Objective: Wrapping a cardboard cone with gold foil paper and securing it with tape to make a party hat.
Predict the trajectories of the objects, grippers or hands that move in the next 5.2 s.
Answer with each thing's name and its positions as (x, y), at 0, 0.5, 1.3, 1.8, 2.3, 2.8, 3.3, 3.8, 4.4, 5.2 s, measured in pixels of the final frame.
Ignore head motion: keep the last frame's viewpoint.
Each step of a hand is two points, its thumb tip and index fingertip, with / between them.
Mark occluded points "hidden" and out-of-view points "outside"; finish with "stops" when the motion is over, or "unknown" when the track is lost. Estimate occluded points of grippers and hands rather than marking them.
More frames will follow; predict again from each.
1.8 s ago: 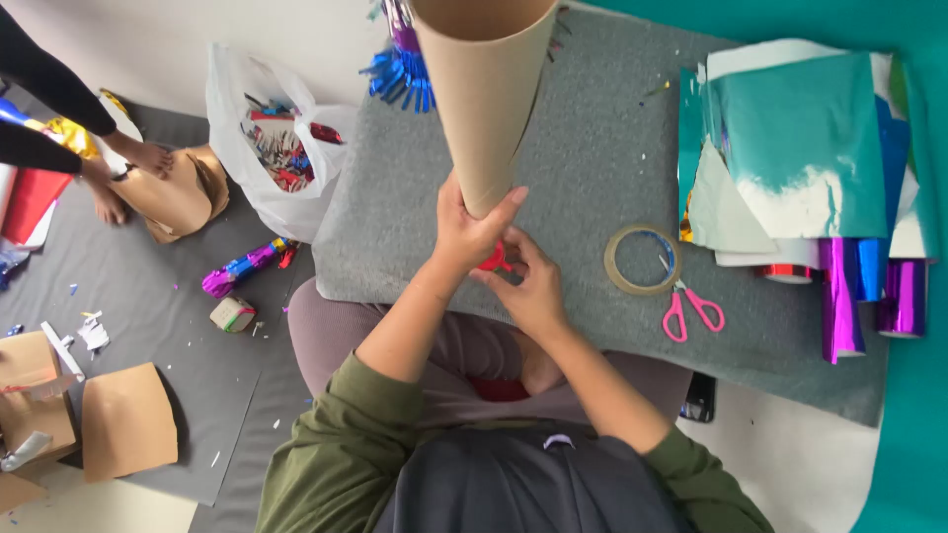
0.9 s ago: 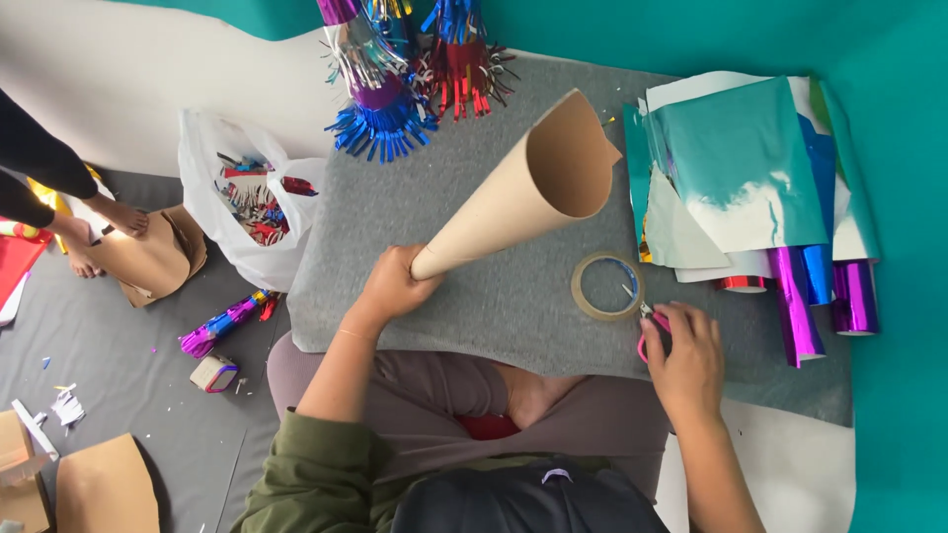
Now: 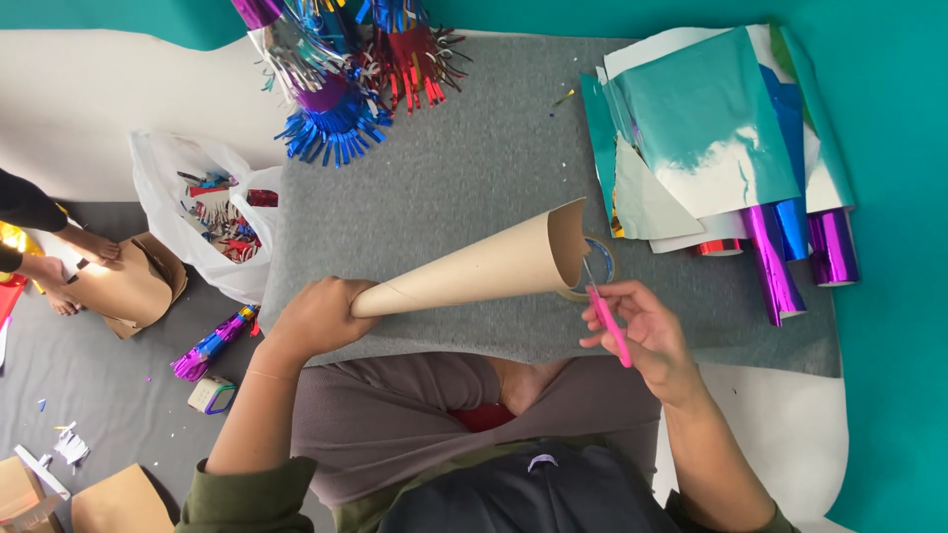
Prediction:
brown cardboard cone: (481, 268) (476, 278) (470, 308) (471, 320) (472, 324) (301, 133) (403, 118) (414, 112) (422, 128) (422, 128)
red round plastic mouthpiece: hidden hidden hidden hidden (323, 395) (386, 293) (438, 241) (432, 237) (451, 248) (451, 248)
pink-handled scissors: (600, 306) (591, 307) (578, 310) (575, 310) (573, 308) (595, 247) (653, 288) (627, 290) stops
roll of clear tape: (591, 266) (591, 266) (591, 266) (591, 266) (591, 266) (591, 266) (591, 266) (591, 266) (575, 254) (479, 305)
left hand: (376, 319)/(380, 300) (373, 330)/(377, 309) (374, 358)/(366, 354) (379, 379)/(353, 379) (383, 389)/(344, 389) (395, 257)/(387, 284) (445, 214)/(453, 222) (466, 237)/(441, 229) (472, 267)/(417, 217) (471, 346)/(486, 347)
right hand: (597, 344)/(592, 294) (582, 328)/(587, 300) (567, 331)/(574, 299) (567, 327)/(572, 298) (569, 322)/(571, 290) (584, 256)/(600, 223) (672, 300)/(674, 280) (636, 277)/(636, 259) (592, 288)/(589, 275) (507, 308)/(500, 262)

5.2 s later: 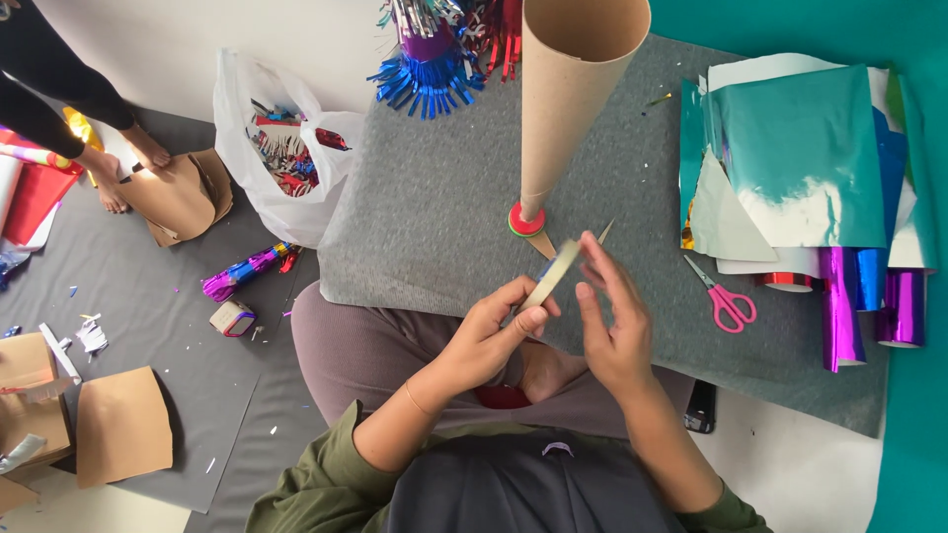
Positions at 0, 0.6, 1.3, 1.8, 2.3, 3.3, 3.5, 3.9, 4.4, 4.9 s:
roll of clear tape: (550, 278) (516, 273) (521, 306) (521, 302) (524, 292) (582, 294) (566, 299) (565, 288) (550, 295) (573, 286)
left hand: (546, 311)/(557, 316) (501, 276)/(535, 245) (442, 259)/(441, 267) (478, 281)/(477, 308) (484, 272)/(499, 301) (523, 296)/(546, 316) (516, 287)/(533, 310) (523, 269)/(539, 301) (531, 262)/(536, 300) (541, 262)/(564, 289)
right hand: (583, 284)/(588, 238) (563, 287)/(552, 273) (532, 308)/(526, 313) (566, 318)/(531, 301) (563, 312)/(538, 326) (639, 273)/(627, 318) (611, 307)/(597, 333) (601, 286)/(599, 318) (571, 301)/(554, 320) (612, 283)/(592, 312)

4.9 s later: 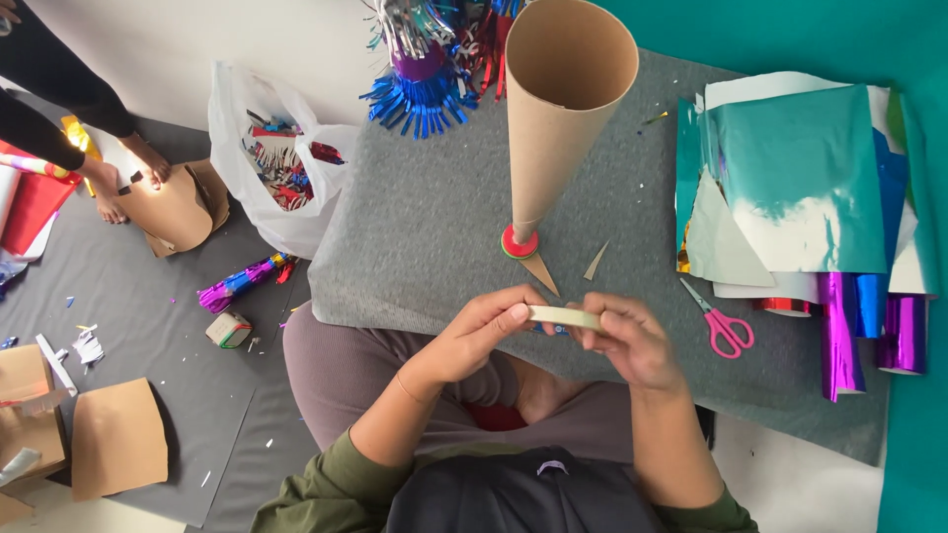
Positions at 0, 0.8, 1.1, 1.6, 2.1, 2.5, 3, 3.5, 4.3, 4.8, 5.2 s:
roll of clear tape: (564, 318) (565, 324) (565, 321) (581, 322) (591, 296) (583, 321) (589, 297) (569, 324) (578, 305) stops
left hand: (529, 302)/(553, 328) (543, 310)/(563, 329) (534, 314)/(550, 325) (523, 320)/(565, 327) (549, 342)/(583, 293) (549, 338)/(585, 314) (535, 313)/(563, 325) (556, 321)/(577, 327) (535, 293)/(552, 320) (520, 313)/(562, 318) (542, 320)/(572, 323)
right hand: (604, 318)/(583, 346) (591, 330)/(567, 341) (599, 325)/(578, 330) (642, 322)/(618, 335) (644, 284)/(630, 294) (624, 308)/(615, 331) (650, 275)/(633, 317) (588, 326)/(594, 347) (621, 304)/(604, 323) (643, 314)/(612, 332) (639, 307)/(615, 329)

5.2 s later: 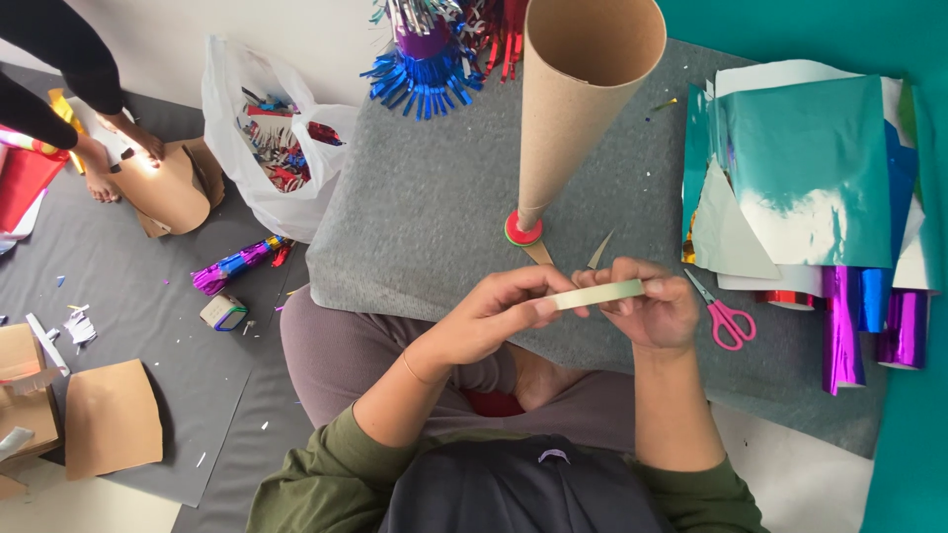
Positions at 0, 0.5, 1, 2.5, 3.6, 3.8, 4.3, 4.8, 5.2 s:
roll of clear tape: (595, 295) (584, 313) (558, 300) (568, 299) (554, 286) (540, 276) (534, 281) stops
left hand: (555, 306)/(585, 310) (559, 316)/(575, 325) (567, 306)/(575, 317) (549, 261)/(542, 302) (558, 282)/(541, 297) (546, 263)/(525, 282) (546, 256)/(525, 278) (552, 253)/(533, 278) (544, 248)/(526, 275)
right hand: (651, 295)/(625, 317) (618, 309)/(607, 334) (584, 302)/(576, 326) (598, 320)/(561, 328) (591, 323)/(547, 309) (576, 291)/(566, 270) (575, 286)/(570, 279) (568, 286)/(573, 289) (568, 284)/(572, 273)

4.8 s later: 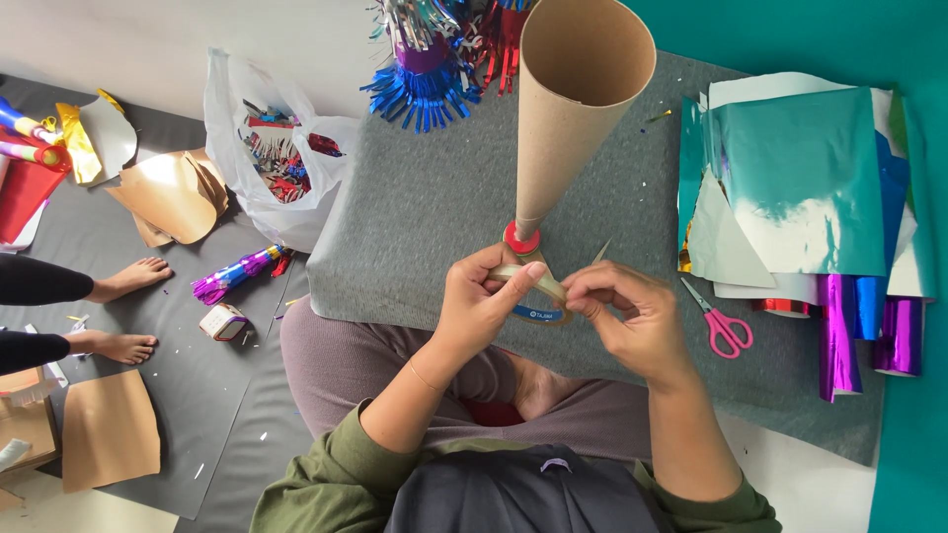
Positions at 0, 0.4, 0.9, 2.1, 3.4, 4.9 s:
pink-handled scissors: (718, 321) (718, 321) (718, 321) (718, 321) hidden (707, 361)
roll of clear tape: (530, 293) (527, 292) (519, 295) (548, 384) (606, 364) (610, 359)
left hand: (546, 263)/(527, 289) (537, 259)/(520, 285) (527, 255)/(511, 284) (558, 341)/(532, 366) (636, 345)/(642, 330) (618, 358)/(646, 327)
right hand: (562, 296)/(566, 299) (561, 294)/(565, 283) (557, 282)/(556, 277) (588, 379)/(584, 371) (644, 331)/(659, 330) (701, 388)/(705, 344)

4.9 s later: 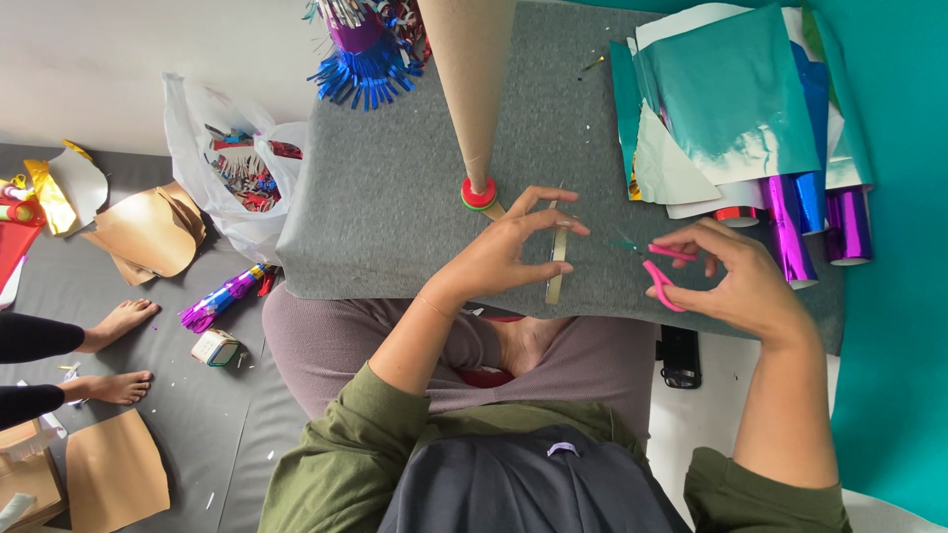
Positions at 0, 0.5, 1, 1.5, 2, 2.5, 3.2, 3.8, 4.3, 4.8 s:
pink-handled scissors: (656, 265) (619, 255) (651, 244) stops
roll of clear tape: (557, 266) (558, 268) (556, 256) (559, 237) (573, 223) stops
strip of clear tape: hidden (559, 208) (557, 193) (539, 195) (521, 217) (492, 227) (481, 213) (475, 194) (478, 189) (480, 185)
left hand: (568, 270)/(587, 234) (573, 278)/(592, 234) (569, 252)/(572, 175) (545, 253)/(545, 190) (518, 263)/(535, 223) (500, 252)/(509, 237) (484, 232)/(475, 224) (465, 209)/(455, 195) (464, 204)/(463, 191) (462, 192)/(464, 178)
right hand: (655, 292)/(652, 250) (623, 266)/(610, 249) (666, 273)/(665, 257) (586, 225)/(586, 210) (518, 229)/(509, 208) (496, 215)/(487, 222) (489, 208)/(490, 199) (485, 195)/(492, 192) (484, 192)/(488, 187) (489, 191)/(491, 184)

